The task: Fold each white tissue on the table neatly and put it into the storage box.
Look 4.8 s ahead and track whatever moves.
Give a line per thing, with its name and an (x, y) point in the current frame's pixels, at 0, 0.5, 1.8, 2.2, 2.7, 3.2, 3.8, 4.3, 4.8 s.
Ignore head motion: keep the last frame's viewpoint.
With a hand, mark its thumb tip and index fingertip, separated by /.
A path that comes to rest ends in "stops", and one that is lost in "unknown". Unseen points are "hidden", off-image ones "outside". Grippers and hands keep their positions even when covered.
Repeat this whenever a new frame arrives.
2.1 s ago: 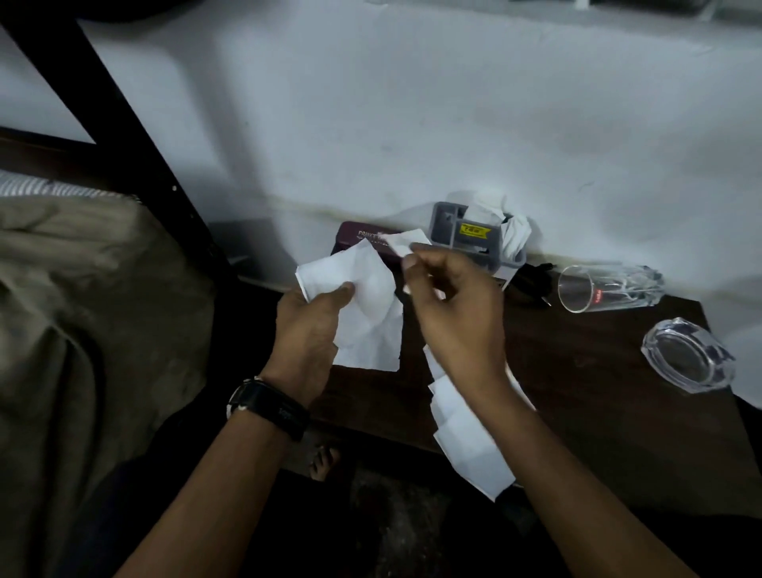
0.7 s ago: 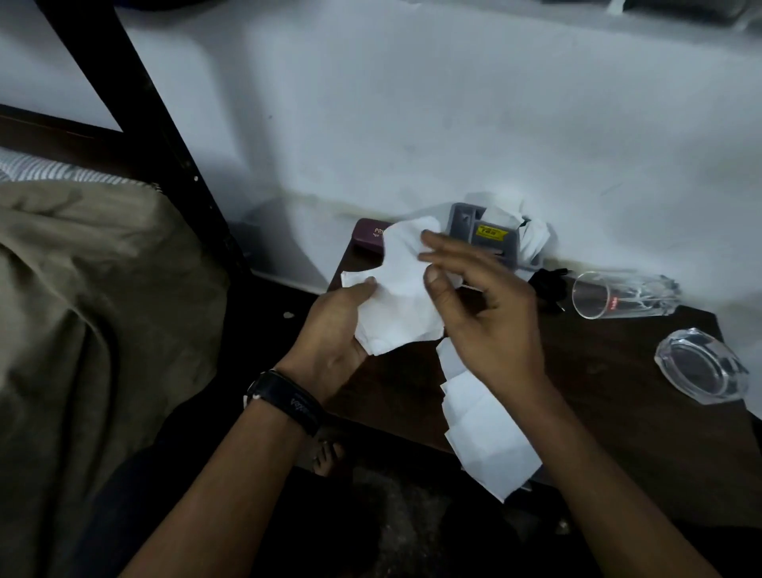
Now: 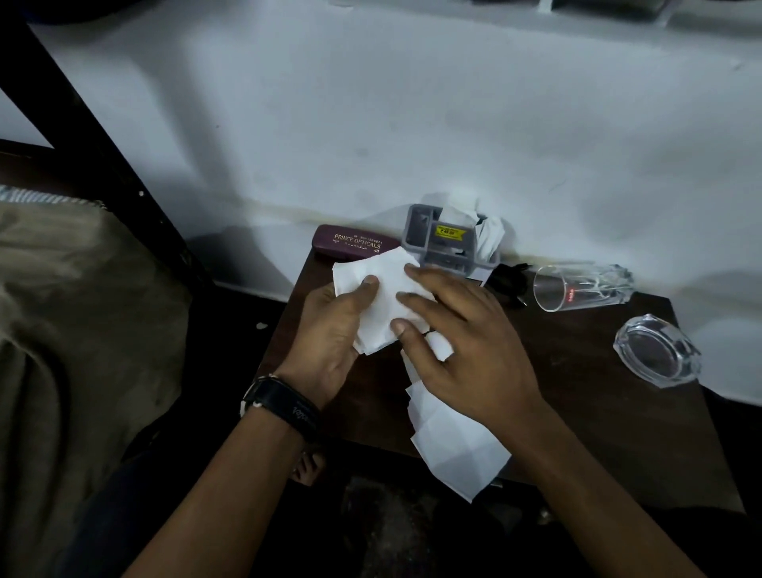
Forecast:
white tissue stack: (379, 298) (417, 310) (458, 318) (460, 301) (446, 294) (434, 202) (418, 224) stops
left hand: (377, 283)/(389, 274) (409, 285)/(417, 280) (452, 312)/(441, 289) (463, 307)/(454, 286) (450, 305)/(439, 282) (422, 284)/(401, 281) (424, 282)/(410, 283) stops
right hand: (409, 315)/(407, 294) (438, 312)/(430, 298) (482, 314)/(484, 290) (475, 281)/(464, 279) (470, 283)/(467, 272) (454, 187)/(466, 185) (428, 211)/(436, 205) (425, 207)/(439, 204) (424, 196)/(440, 198)

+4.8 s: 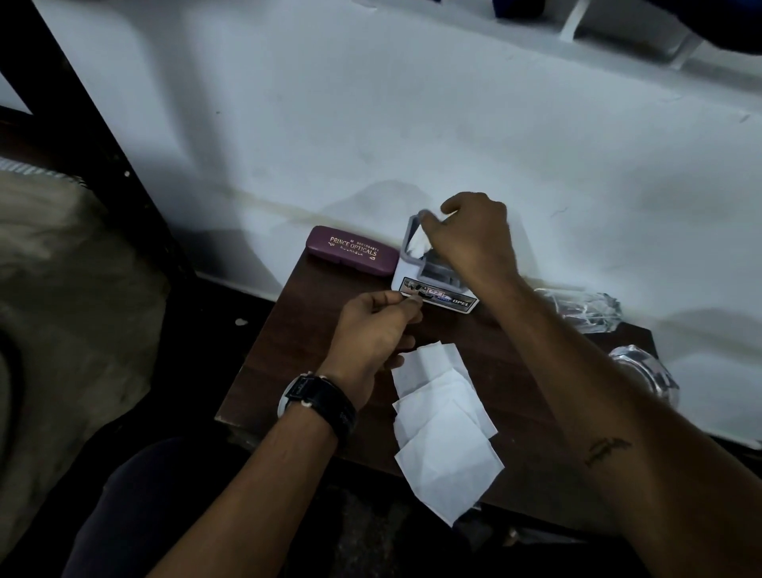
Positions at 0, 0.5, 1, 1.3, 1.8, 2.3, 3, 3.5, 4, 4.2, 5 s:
white tissue stack: (444, 441) (444, 441) (447, 438) (445, 439) (456, 397) (474, 352) (480, 347) (477, 331) (474, 337) (479, 339) (477, 329)
left hand: (421, 293)/(413, 295) (428, 328)/(413, 310) (427, 378)/(431, 350) (433, 387)/(439, 352) (460, 361)/(465, 346) (442, 311)/(451, 314) (459, 303)/(471, 317) (469, 318)/(468, 303) (478, 321)/(485, 313) (473, 309)/(486, 310) (475, 324)/(474, 314)
right hand: (429, 208)/(444, 211) (483, 393)/(487, 380) (454, 411)/(459, 376) (454, 394)/(458, 386) (466, 369)/(472, 338) (516, 340)/(507, 334) (503, 325)/(499, 317) (489, 330)/(471, 323) (496, 327)/(481, 322) (501, 327)/(498, 316) (498, 327)/(494, 316)

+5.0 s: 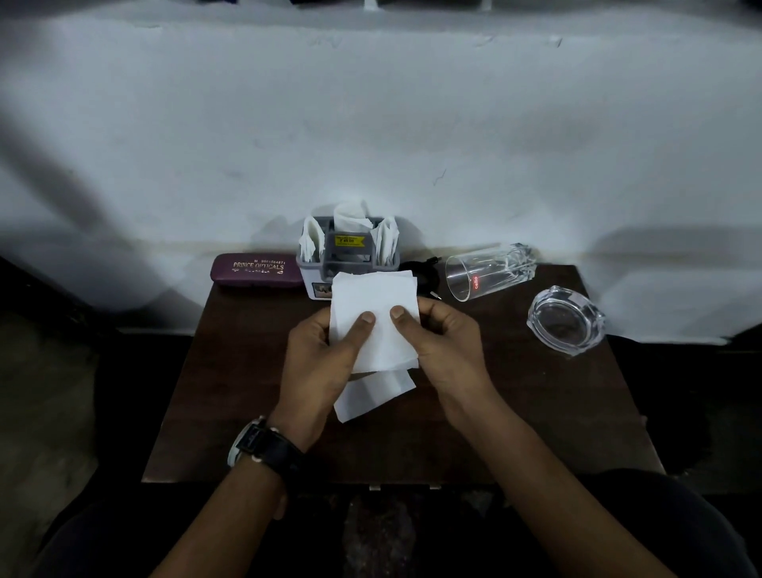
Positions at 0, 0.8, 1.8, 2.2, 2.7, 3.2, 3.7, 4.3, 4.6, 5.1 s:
white tissue stack: (375, 319) (294, 297) (315, 324) (353, 307) (342, 321) (291, 307) (345, 323) (343, 329) (348, 333) (330, 332)
single white tissue: (373, 393) (356, 376) (409, 302) (358, 303) (343, 315) hidden hidden hidden hidden hidden
single white tissue: hidden hidden (366, 373) (366, 373) (366, 373) (371, 333) (362, 325) (364, 322) (370, 333) (415, 313)
left hand: (371, 315)/(371, 305) (296, 291)/(287, 277) (319, 309)/(310, 297) (346, 313)/(372, 316) (322, 312)/(334, 302) (293, 299)/(282, 286) (352, 300)/(350, 294) (353, 320)/(340, 297) (357, 319)/(344, 299) (344, 320)/(329, 304)
right hand: (397, 311)/(395, 301) (389, 356)/(391, 357) (425, 295)/(419, 289) (364, 327)/(357, 313) (386, 328)/(379, 296) (385, 347)/(382, 351) (381, 319)/(368, 335) (363, 329)/(376, 308) (387, 316)/(380, 313) (450, 283)/(444, 286)

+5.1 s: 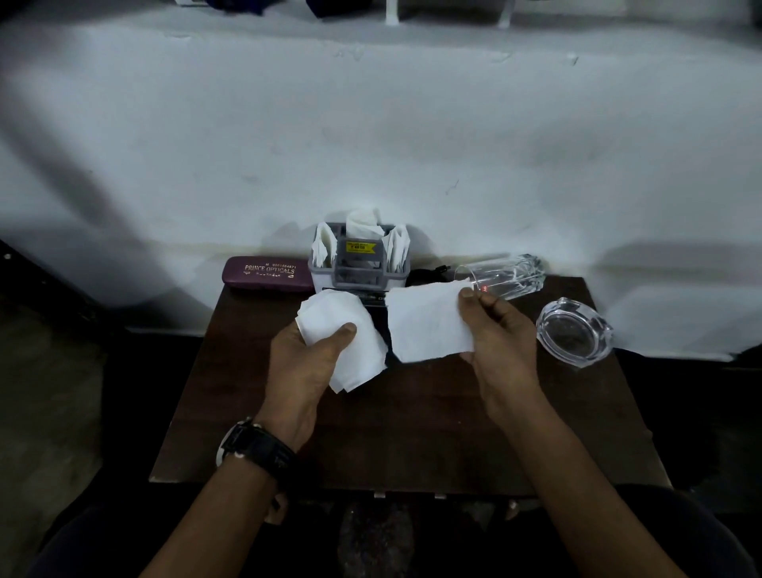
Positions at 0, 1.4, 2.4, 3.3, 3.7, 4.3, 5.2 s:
white tissue stack: (341, 337) (380, 347) (386, 330) (395, 355) (391, 350) (383, 321) (349, 254)
single white tissue: (429, 321) (384, 343) hidden hidden hidden hidden hidden
left hand: (354, 325)/(340, 309) (376, 317)/(386, 313) (375, 332)/(375, 313) (387, 342)/(380, 319) (385, 338)/(379, 316) (379, 339)/(368, 316) (338, 309)/(331, 305)
right hand: (461, 292)/(454, 295) (411, 312)/(408, 309) (407, 333)/(402, 319) (426, 354)/(413, 337) (399, 343)/(400, 322) (398, 328)/(401, 305) (355, 247)/(353, 241)

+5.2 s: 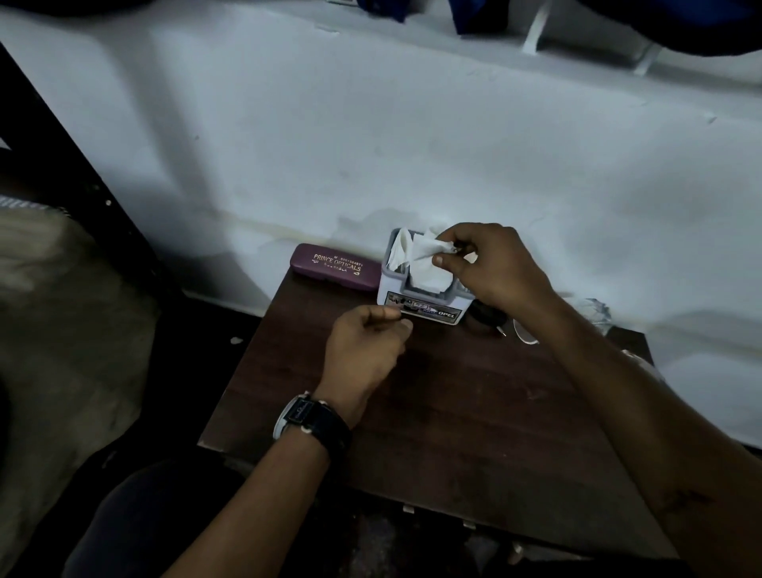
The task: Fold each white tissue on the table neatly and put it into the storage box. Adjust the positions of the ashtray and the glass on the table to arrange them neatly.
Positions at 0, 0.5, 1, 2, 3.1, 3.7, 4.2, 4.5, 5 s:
white tissue stack: (430, 265) (428, 277) (430, 275) (440, 271) (435, 277) (442, 277) stops
grey plastic storage box: (425, 286) (425, 286) (425, 286) (425, 286) (425, 286) (431, 286) (439, 283) stops
left hand: (411, 316)/(403, 311) (415, 314)/(406, 311) (417, 315)/(410, 313) (437, 319)/(452, 314) (424, 304)/(389, 301) (414, 285)/(378, 256) (419, 299)/(385, 253) (433, 370)/(438, 340) (491, 407)/(500, 388)
right hand: (437, 259)/(436, 253) (427, 289)/(419, 263) (440, 264)/(431, 251) (446, 265)/(435, 247) (439, 275)/(431, 258) (456, 305)/(457, 250) (477, 299)/(501, 249) (527, 413)/(526, 391) (630, 416)/(633, 391)

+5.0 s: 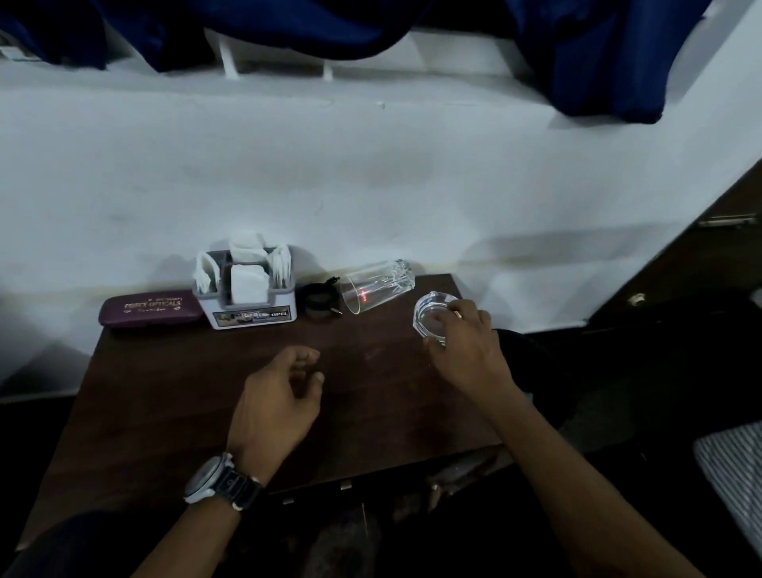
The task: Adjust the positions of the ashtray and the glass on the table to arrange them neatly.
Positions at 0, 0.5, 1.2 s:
clear glass ashtray: (438, 317) (406, 337) (380, 347)
left hand: (318, 379)/(318, 360) (335, 378)/(335, 355) (368, 394)/(343, 335)
right hand: (430, 341)/(431, 321) (393, 360)/(388, 354) (379, 301)/(349, 264)

